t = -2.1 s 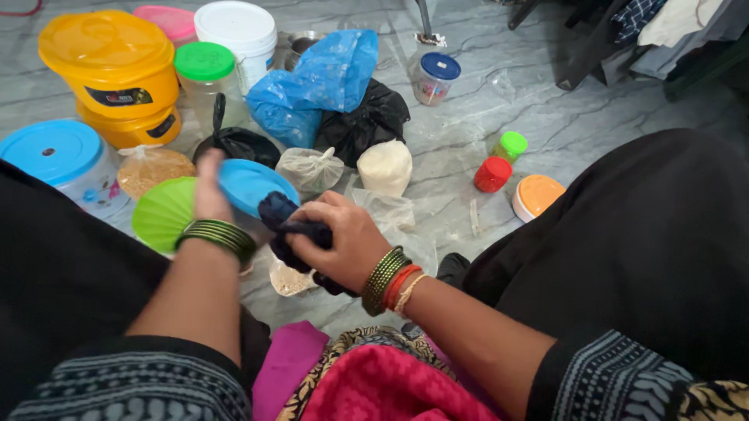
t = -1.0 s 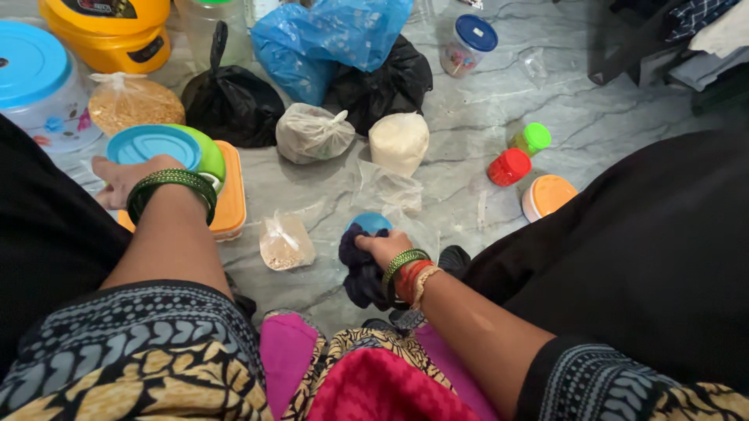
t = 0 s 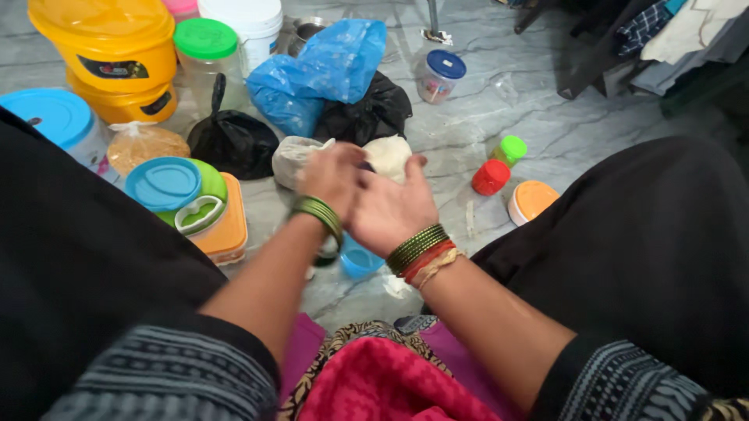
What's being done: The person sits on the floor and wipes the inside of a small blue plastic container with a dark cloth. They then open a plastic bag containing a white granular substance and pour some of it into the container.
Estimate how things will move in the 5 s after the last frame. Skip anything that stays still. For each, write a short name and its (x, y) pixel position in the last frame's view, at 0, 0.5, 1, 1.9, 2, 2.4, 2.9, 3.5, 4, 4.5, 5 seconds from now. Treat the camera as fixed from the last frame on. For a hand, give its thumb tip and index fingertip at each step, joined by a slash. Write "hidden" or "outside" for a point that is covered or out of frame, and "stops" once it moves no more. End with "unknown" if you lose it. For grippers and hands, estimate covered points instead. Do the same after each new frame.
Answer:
dark cloth: (364, 168) (344, 178) (306, 187) (295, 218) (295, 218) (295, 218) (295, 218) (295, 218) hidden hidden hidden
small clear bag of pale grains: (309, 272) (309, 272) (309, 272) (300, 202) (302, 200) (345, 212) (389, 236) (378, 248) (372, 243) (356, 231) (361, 245)
left hand: (353, 162)/(358, 160) (304, 168)/(324, 177) (279, 145)/(295, 159) (285, 247)/(281, 240) (291, 241)/(288, 236) (322, 188)/(320, 185) (348, 155)/(338, 137) (342, 187)/(341, 168) (335, 189)/(334, 176) (330, 186)/(330, 176) (331, 198)/(328, 189)
right hand: (418, 149)/(337, 157) (380, 183)/(335, 191) (381, 237)/(380, 232) (371, 231)/(367, 224) (360, 226)/(355, 218) (346, 205)/(334, 195) (357, 185)/(358, 175) (377, 171)/(363, 170) (345, 193)/(351, 186) (343, 186)/(345, 182) (337, 200)/(345, 200)

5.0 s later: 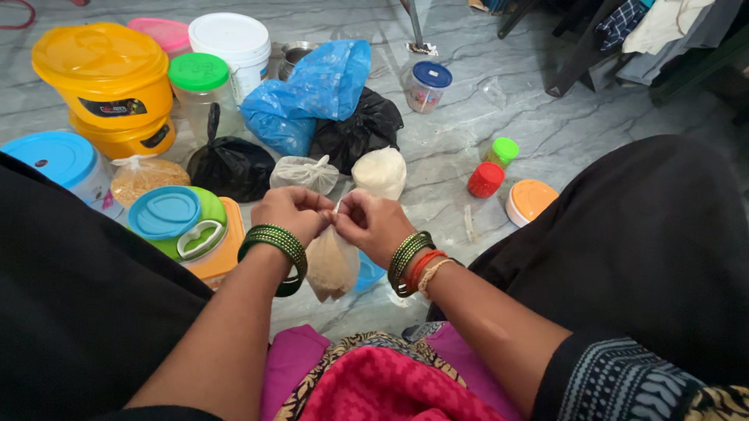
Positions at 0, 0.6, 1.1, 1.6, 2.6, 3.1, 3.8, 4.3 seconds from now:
small clear bag of pale grains: (331, 261) (341, 256) (343, 256) (343, 264) (329, 275) (346, 274) (339, 270) (335, 278)
left hand: (330, 215)/(326, 207) (326, 215)/(327, 202) (329, 207)/(330, 198) (334, 215)/(338, 207) (333, 231)/(332, 229) (337, 218)/(335, 222) (340, 225)/(334, 227) (337, 242)/(331, 239)
right hand: (335, 216)/(343, 216) (338, 216)/(345, 211) (342, 210)/(353, 206) (339, 220)/(350, 215) (340, 238)/(348, 236) (344, 218)/(346, 222) (347, 221)/(349, 222) (345, 232)/(346, 234)

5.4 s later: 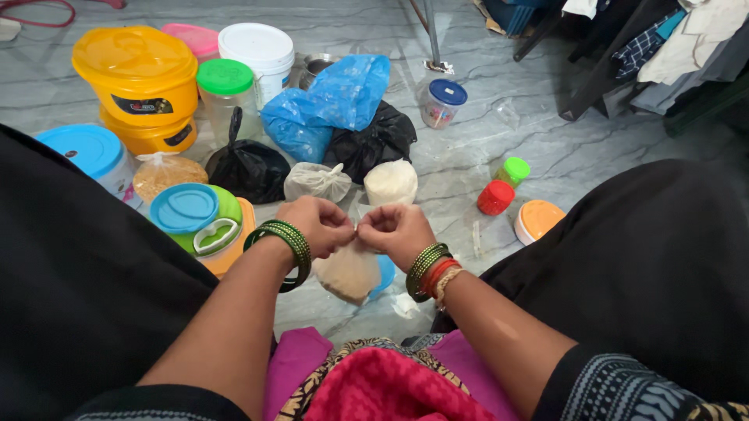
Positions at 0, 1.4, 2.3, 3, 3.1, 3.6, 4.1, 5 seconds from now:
small clear bag of pale grains: (348, 270) (355, 267) (339, 278) (338, 271) (338, 268) (341, 273) (338, 268) (343, 250)
left hand: (353, 234)/(346, 232) (349, 224)/(347, 229) (356, 237)/(346, 243) (343, 220)/(340, 231) (342, 223)/(340, 233) (351, 230)/(345, 234) (346, 218)/(343, 230) (342, 203)/(339, 215)
right hand: (360, 229)/(361, 228) (362, 221)/(366, 222) (356, 251)/(357, 242) (350, 232)/(356, 229) (350, 236)/(357, 229) (355, 228)/(357, 234) (353, 223)/(353, 219) (355, 204)/(353, 201)

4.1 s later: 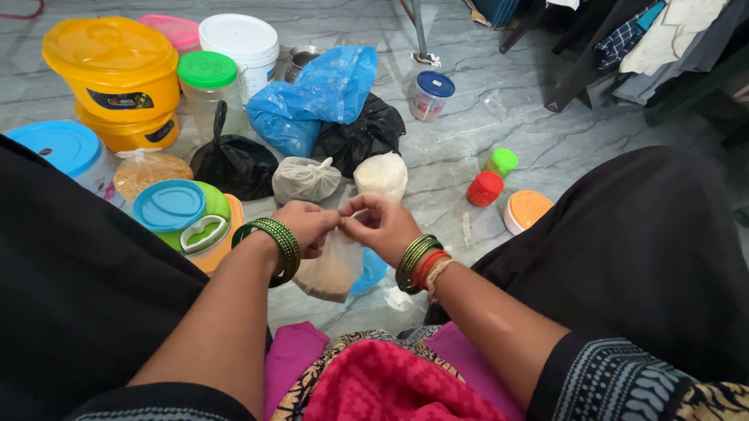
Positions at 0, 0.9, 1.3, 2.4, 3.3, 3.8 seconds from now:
small clear bag of pale grains: (330, 267) (334, 248) (336, 248) (337, 247) (325, 251) (331, 246)
left hand: (336, 215)/(334, 228) (332, 200)/(329, 212) (338, 204)/(340, 203) (327, 198)/(318, 185) (332, 201)/(322, 206) (332, 194)/(322, 204)
right hand: (344, 220)/(344, 216) (346, 201)/(344, 197) (350, 201)/(352, 201) (356, 209)/(353, 207) (343, 216)/(357, 210) (350, 210)/(357, 208)

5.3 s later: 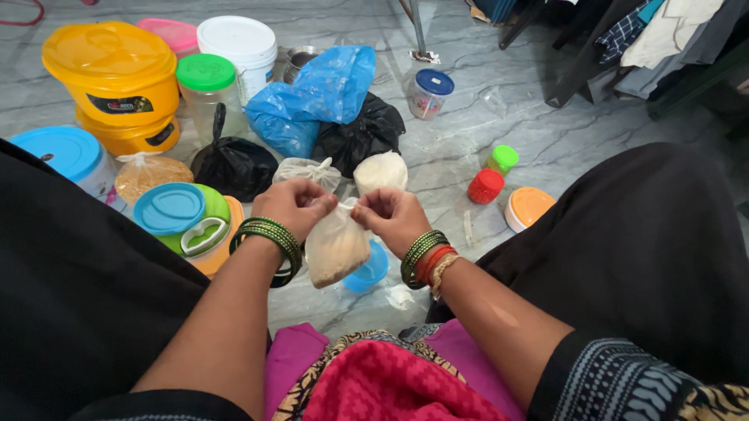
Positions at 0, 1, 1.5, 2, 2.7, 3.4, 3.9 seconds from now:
small clear bag of pale grains: (336, 248) (329, 230) (374, 234) (385, 241) (356, 213) (387, 214) (412, 196)
left hand: (333, 203)/(322, 199) (300, 182)/(287, 179) (342, 194)/(340, 179) (384, 198)/(381, 188) (342, 151)/(351, 146) (349, 184)/(348, 196) (365, 192)/(402, 205)
right hand: (356, 211)/(357, 208) (364, 207)/(369, 205) (386, 190)/(385, 177) (397, 201)/(406, 200) (394, 218)/(392, 188) (409, 173)/(413, 171) (432, 147)/(445, 132)

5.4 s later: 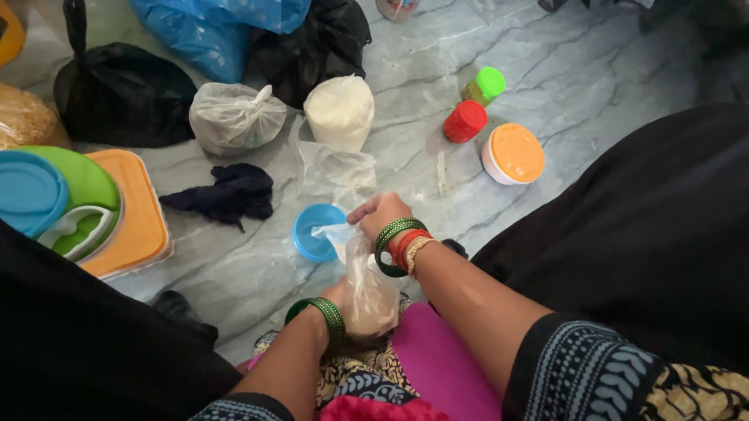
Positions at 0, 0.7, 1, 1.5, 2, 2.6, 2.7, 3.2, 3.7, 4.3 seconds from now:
small clear bag of pale grains: (367, 287) (362, 288) (356, 286) (353, 286) (353, 285) (353, 285) (353, 286) (351, 286) (352, 285) (347, 293)
left hand: (373, 265)/(389, 286) (377, 278)/(382, 298) (375, 282)/(379, 301) (374, 285)/(377, 301) (375, 286)/(377, 299) (375, 289)/(376, 298) (375, 289)/(376, 297) (375, 292)/(375, 297) (376, 297)/(376, 298) (376, 310)/(376, 303)
right hand: (372, 224)/(351, 219) (363, 230)/(345, 226) (353, 236)/(340, 229) (356, 238)/(343, 231) (354, 237)/(341, 231) (357, 237)/(341, 230) (358, 237)/(342, 231) (361, 241)/(342, 233) (352, 234)/(340, 232) (354, 245)/(338, 236)

